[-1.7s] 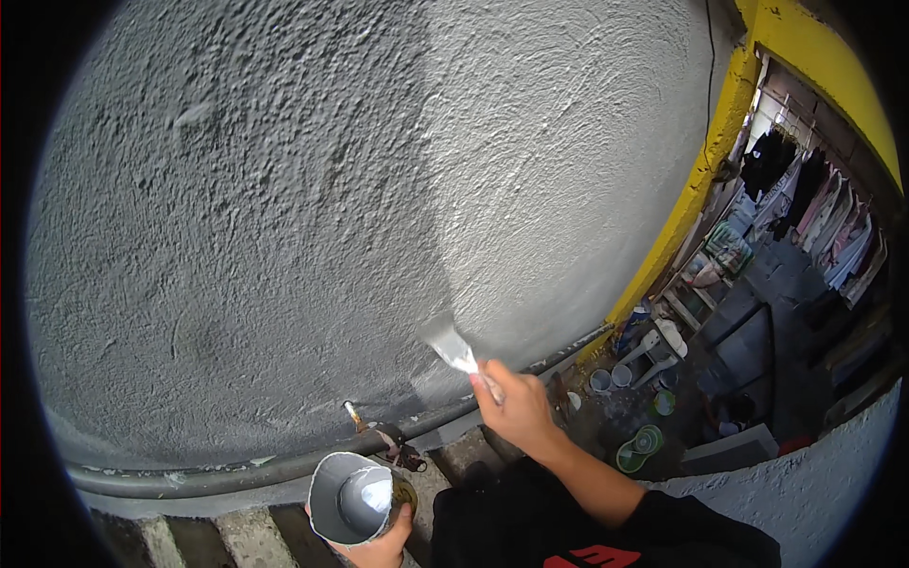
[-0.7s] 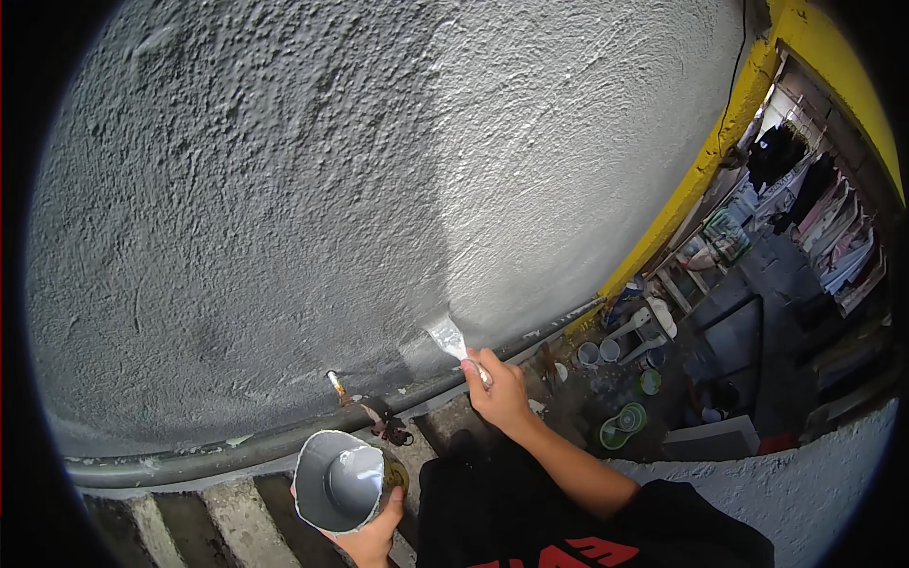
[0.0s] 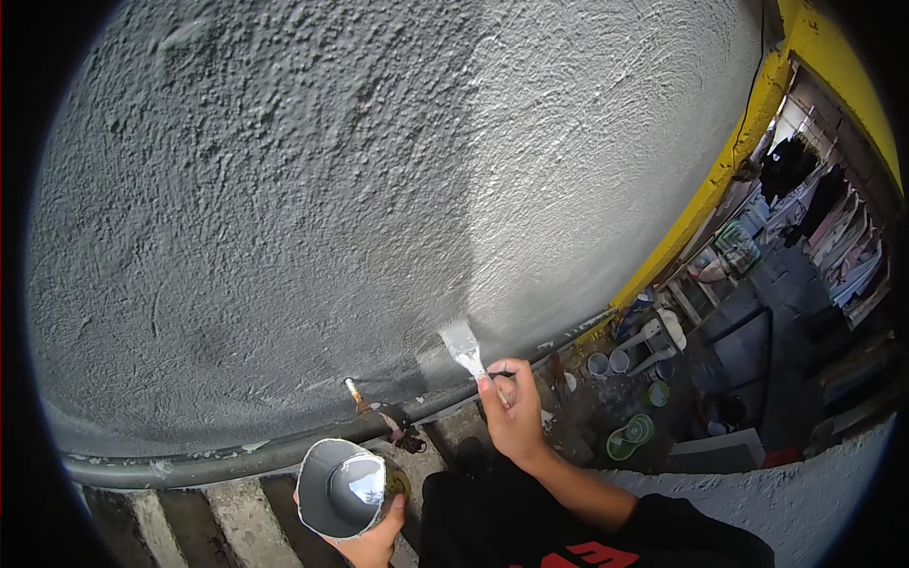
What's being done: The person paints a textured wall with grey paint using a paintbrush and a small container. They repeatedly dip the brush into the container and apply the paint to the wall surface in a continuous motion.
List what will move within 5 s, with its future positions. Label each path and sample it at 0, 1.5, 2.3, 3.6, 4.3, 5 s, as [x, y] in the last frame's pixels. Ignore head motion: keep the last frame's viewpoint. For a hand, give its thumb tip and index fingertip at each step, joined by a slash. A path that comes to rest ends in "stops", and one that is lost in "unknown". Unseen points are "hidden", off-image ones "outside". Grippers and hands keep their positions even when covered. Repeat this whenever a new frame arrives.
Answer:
paintbrush with red-tipped handle: [470, 359] [463, 389] [489, 252] [448, 249] [480, 437] [608, 390]
small paint can: [348, 488] [341, 502] [357, 502] [373, 495] [428, 451] [484, 400]
left hand: [395, 497]/[324, 471] [388, 506]/[316, 482] [415, 501]/[340, 468] [424, 498]/[367, 471] [483, 470]/[408, 439] [524, 464]/[460, 412]
right hand: [483, 384]/[490, 372] [478, 405]/[487, 397] [520, 308]/[538, 291] [479, 310]/[492, 291] [676, 493]/[584, 478] [579, 417]/[572, 406]

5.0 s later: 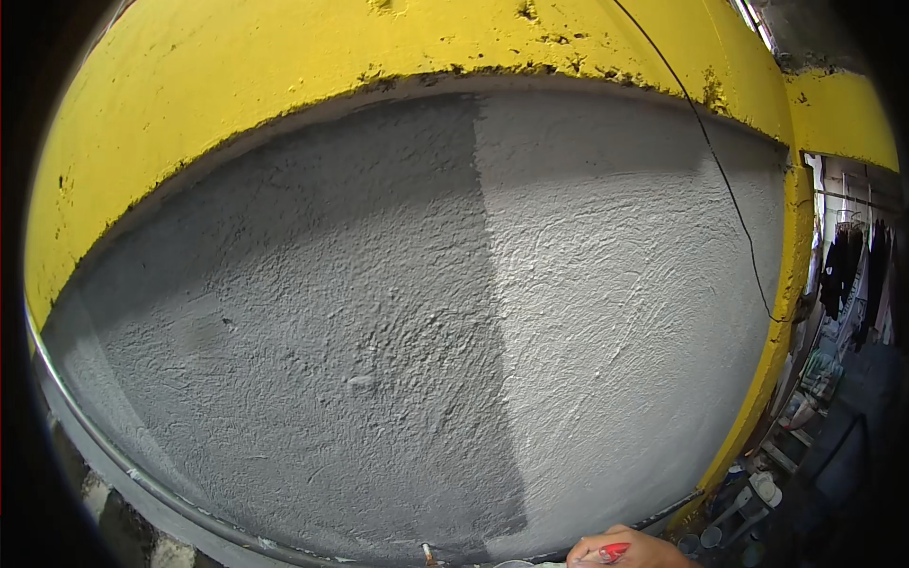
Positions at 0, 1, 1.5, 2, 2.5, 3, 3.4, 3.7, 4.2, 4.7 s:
paintbrush with red-tipped handle: [596, 557] [538, 567] [544, 551] [564, 566] [650, 310] [558, 169] [576, 161] [518, 168] [574, 189] [579, 233]
small paint can: [517, 564] outside outside [499, 557] [455, 529] hidden hidden hidden hidden hidden
left hand: outside outside/[491, 567] outside/[494, 561] outside/[489, 535] outside/[452, 534] outside/[400, 545] outside/[390, 549] outside/[387, 552] outside/[375, 554] outside/[370, 554]
right hand: outside/[569, 566] outside/[541, 566] [556, 567]/[549, 549] outside/[571, 561] [665, 388]/[687, 346] [575, 213]/[578, 198] [580, 203]/[588, 185] [537, 210]/[539, 193] [594, 218]/[593, 194] [599, 262]/[599, 242]

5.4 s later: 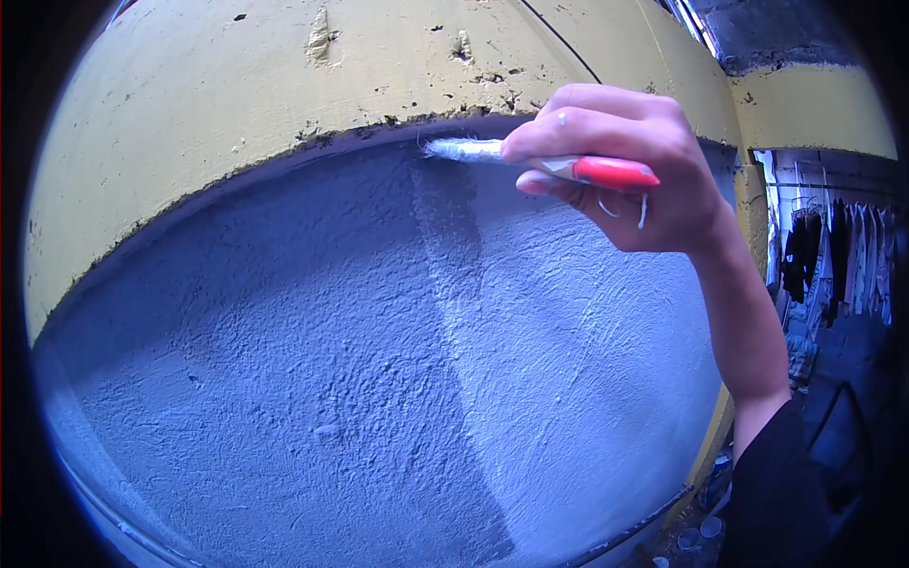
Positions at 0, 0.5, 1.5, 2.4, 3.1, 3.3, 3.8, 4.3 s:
paintbrush with red-tipped handle: [518, 155] [514, 291] [467, 231] [477, 204] [504, 341] [511, 312] [490, 350] [487, 253]
right hand: [535, 184]/[518, 162] [538, 302]/[529, 291] [492, 257]/[492, 242] [483, 243]/[474, 209] [561, 353]/[547, 354] [548, 325]/[531, 321] [531, 371]/[523, 368] [501, 280]/[496, 261]

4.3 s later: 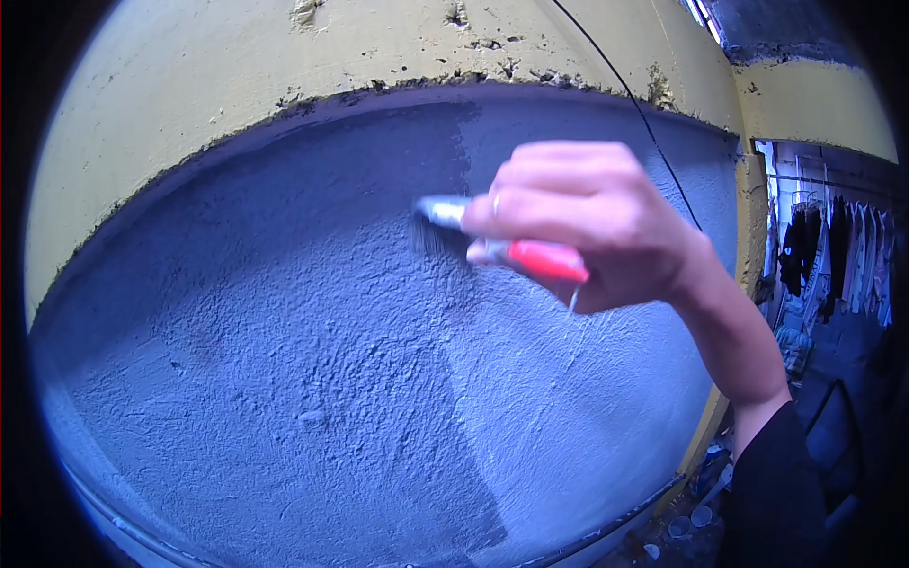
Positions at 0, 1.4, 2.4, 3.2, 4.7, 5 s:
paintbrush with red-tipped handle: [476, 227] [484, 178] [509, 544] [548, 539] [536, 430] [498, 418]
small paint can: hidden outside outside [501, 567] outside outside
left hand: outside outside outside/[479, 552] outside/[487, 543] outside outside
right hand: [491, 256]/[486, 236] [498, 237]/[489, 201] [517, 556]/[515, 542] [580, 546]/[554, 535] [541, 459]/[547, 443] [519, 450]/[517, 438]

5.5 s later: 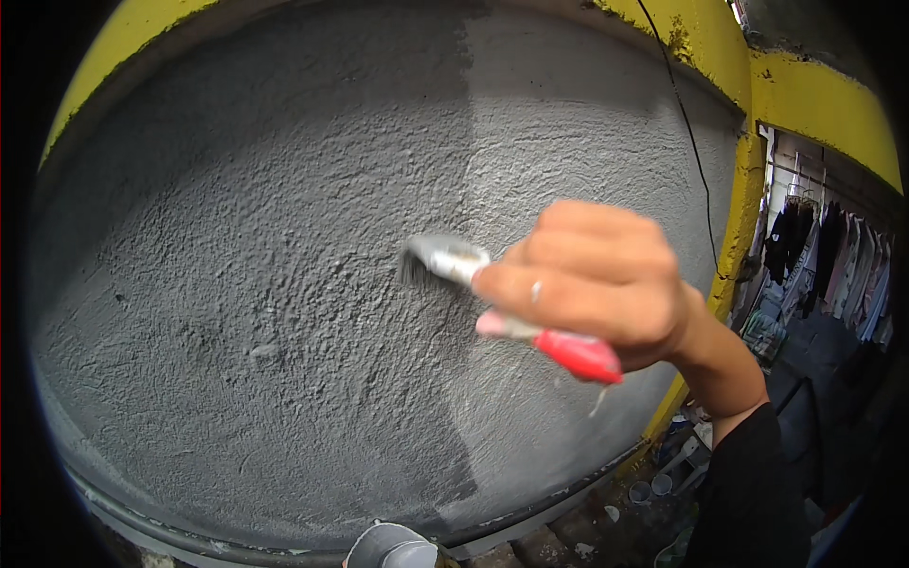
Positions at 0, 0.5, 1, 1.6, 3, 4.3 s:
paintbrush with red-tipped handle: [486, 284] [483, 351] [489, 438] [493, 417] [479, 410] [513, 520]
small paint can: [395, 548] [395, 547] [399, 550] [397, 553] [433, 551] [490, 543]
left hand: outside/[373, 549] outside/[374, 543] outside/[385, 543] outside/[386, 544] [487, 563]/[421, 526] outside/[465, 521]
right hand: [496, 316]/[492, 289] [495, 390]/[492, 360] [508, 470]/[505, 454] [505, 447]/[504, 432] [496, 446]/[494, 436] [533, 529]/[516, 518]

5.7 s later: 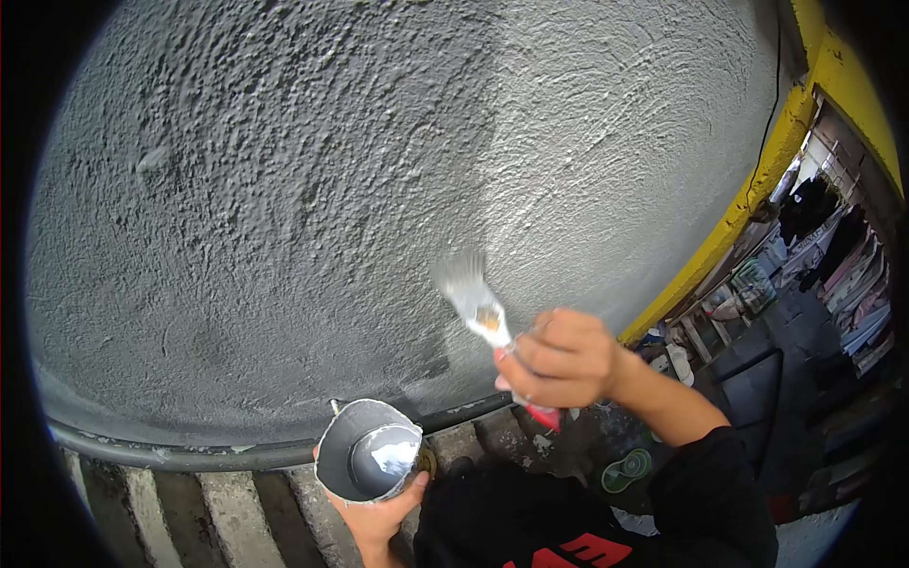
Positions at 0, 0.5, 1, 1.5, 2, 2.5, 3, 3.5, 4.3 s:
paintbrush with red-tipped handle: [496, 332] [480, 357] [518, 251] [483, 368] [471, 388] [491, 360] [485, 380] [475, 392] [489, 374]
small paint can: [372, 453] [370, 455] [369, 455] [353, 464] [348, 471] [351, 466] [344, 466] [347, 467] [373, 494]
left hand: [424, 477]/[347, 435] [421, 479]/[346, 435] [416, 476]/[345, 438] [402, 482]/[332, 443] [399, 485]/[331, 447] [403, 483]/[337, 445] [392, 484]/[326, 444] [397, 486]/[332, 444] [421, 500]/[351, 477]
right hand: [504, 369]/[507, 364] [500, 390]/[493, 378] [530, 307]/[544, 288] [495, 398]/[499, 389] [490, 413]/[487, 407] [503, 390]/[501, 385] [488, 409]/[489, 403] [483, 417]/[476, 407] [503, 396]/[507, 380]

